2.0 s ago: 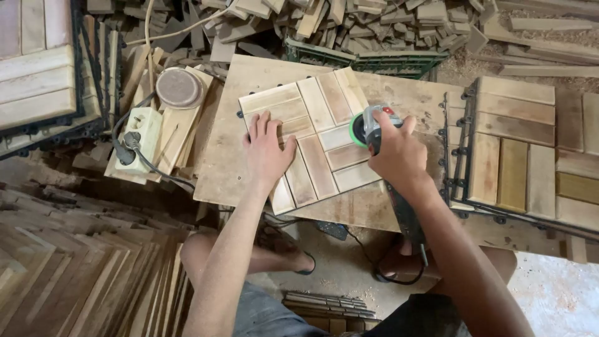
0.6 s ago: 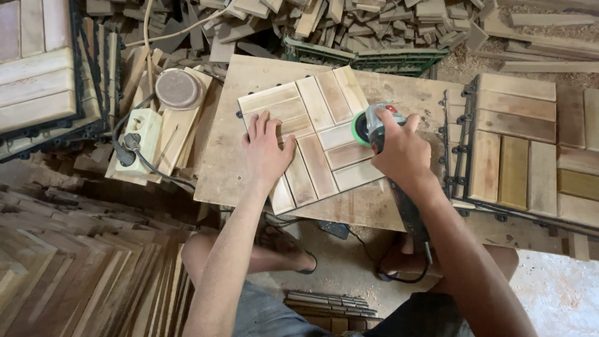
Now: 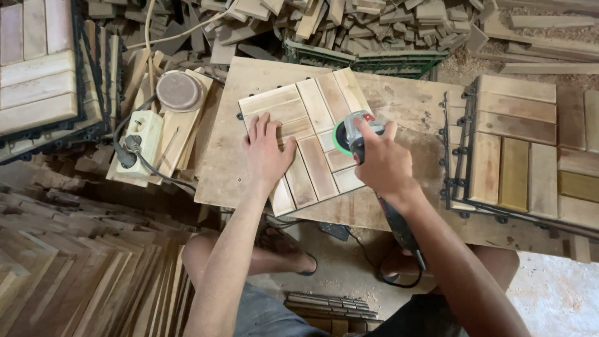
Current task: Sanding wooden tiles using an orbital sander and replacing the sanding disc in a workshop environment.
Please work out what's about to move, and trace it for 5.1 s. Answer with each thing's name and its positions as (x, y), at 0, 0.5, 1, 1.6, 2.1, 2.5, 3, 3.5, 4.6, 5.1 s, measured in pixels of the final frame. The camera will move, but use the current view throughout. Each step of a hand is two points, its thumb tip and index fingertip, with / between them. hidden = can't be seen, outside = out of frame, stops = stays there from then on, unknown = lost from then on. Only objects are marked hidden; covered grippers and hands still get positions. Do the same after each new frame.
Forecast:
orbital sander with green pad: (358, 148) (373, 146) (368, 152) (355, 160) (382, 160) (379, 162) (367, 167) (384, 165) (373, 172) (356, 180)
right hand: (359, 162)/(357, 124) (372, 158)/(374, 121) (370, 166)/(367, 128) (355, 177)/(352, 138) (379, 175)/(382, 137) (377, 178)/(380, 139) (363, 183)/(363, 143) (382, 183)/(386, 143) (372, 190)/(374, 147) (359, 200)/(354, 156)

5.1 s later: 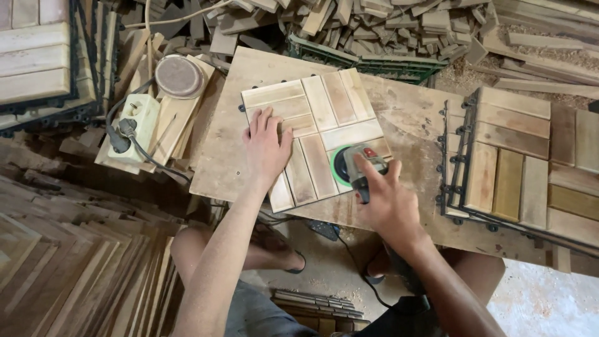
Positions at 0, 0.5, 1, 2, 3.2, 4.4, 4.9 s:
orbital sander with green pad: (359, 180) (365, 180) (388, 181) (403, 181) (398, 187) (370, 186) (390, 176)
right hand: (360, 200)/(358, 156) (364, 199)/(366, 158) (386, 200)/(391, 158) (403, 198)/(409, 160) (394, 204)/(401, 164) (370, 202)/(371, 162) (391, 195)/(394, 153)

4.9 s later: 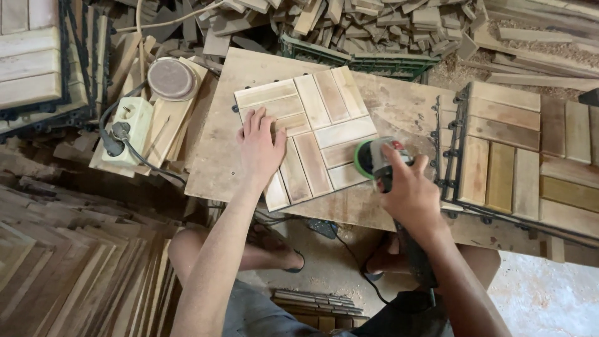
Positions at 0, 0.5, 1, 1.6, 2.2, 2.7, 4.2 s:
right hand: (385, 191)/(386, 149) (379, 190)/(382, 148) (375, 191)/(376, 143) (371, 185)/(375, 144) (376, 189)/(377, 143) (381, 180)/(387, 140) (387, 189)/(390, 144)

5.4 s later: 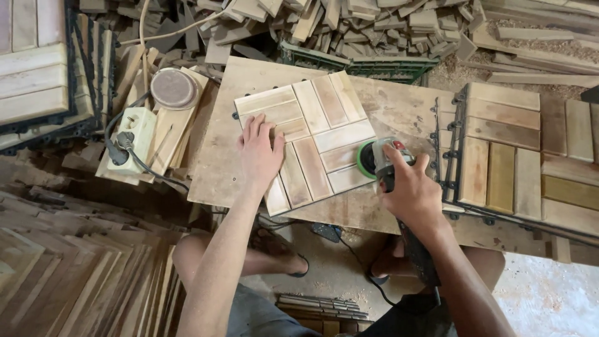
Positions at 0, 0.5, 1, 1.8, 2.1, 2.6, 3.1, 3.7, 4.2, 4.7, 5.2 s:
orbital sander with green pad: (386, 172) (363, 177) (359, 180) (356, 178) (357, 170) (371, 156) (363, 154) (331, 155) (377, 137) (339, 143) (364, 137)
right hand: (386, 191)/(389, 147) (364, 193)/(362, 151) (359, 198)/(356, 158) (358, 195)/(352, 156) (363, 182)/(355, 142) (370, 172)/(375, 135) (363, 171)/(365, 133) (335, 171)/(329, 134) (374, 152)/(381, 113) (338, 159)/(337, 121) (361, 150)/(366, 114)

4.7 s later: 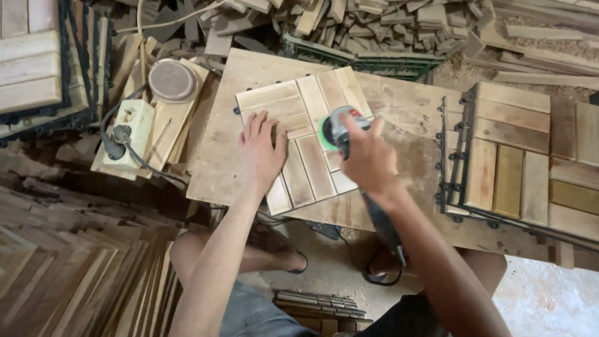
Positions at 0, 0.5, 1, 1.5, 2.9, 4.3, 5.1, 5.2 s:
orbital sander with green pad: (343, 141) (369, 136) (349, 139) (360, 141) (370, 147) (376, 147) (380, 138) (384, 135)
right hand: (342, 158)/(342, 119) (365, 149)/(372, 112) (347, 153)/(348, 114) (356, 156)/(361, 118) (373, 168)/(373, 124) (378, 167)/(379, 123) (380, 157)/(381, 115) (383, 153)/(385, 111)

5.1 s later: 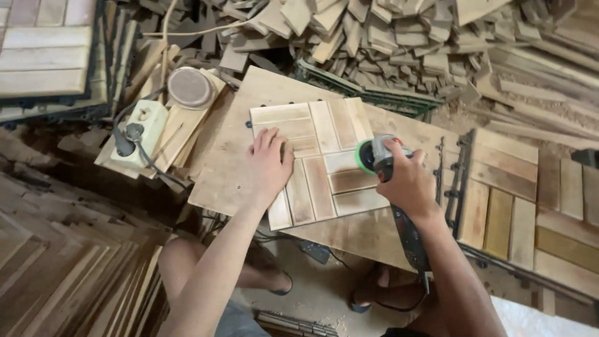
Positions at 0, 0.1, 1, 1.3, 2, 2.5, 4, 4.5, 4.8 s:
orbital sander with green pad: (384, 167) (387, 164) (368, 166) (385, 159) (366, 164) (357, 165) (367, 197) (373, 193) (401, 188)
right hand: (382, 185)/(386, 145) (386, 181)/(391, 143) (365, 183)/(369, 144) (380, 175)/(389, 138) (362, 178)/(370, 144) (353, 177)/(359, 142) (363, 214)/(369, 176) (368, 209)/(376, 171) (397, 203)/(407, 166)

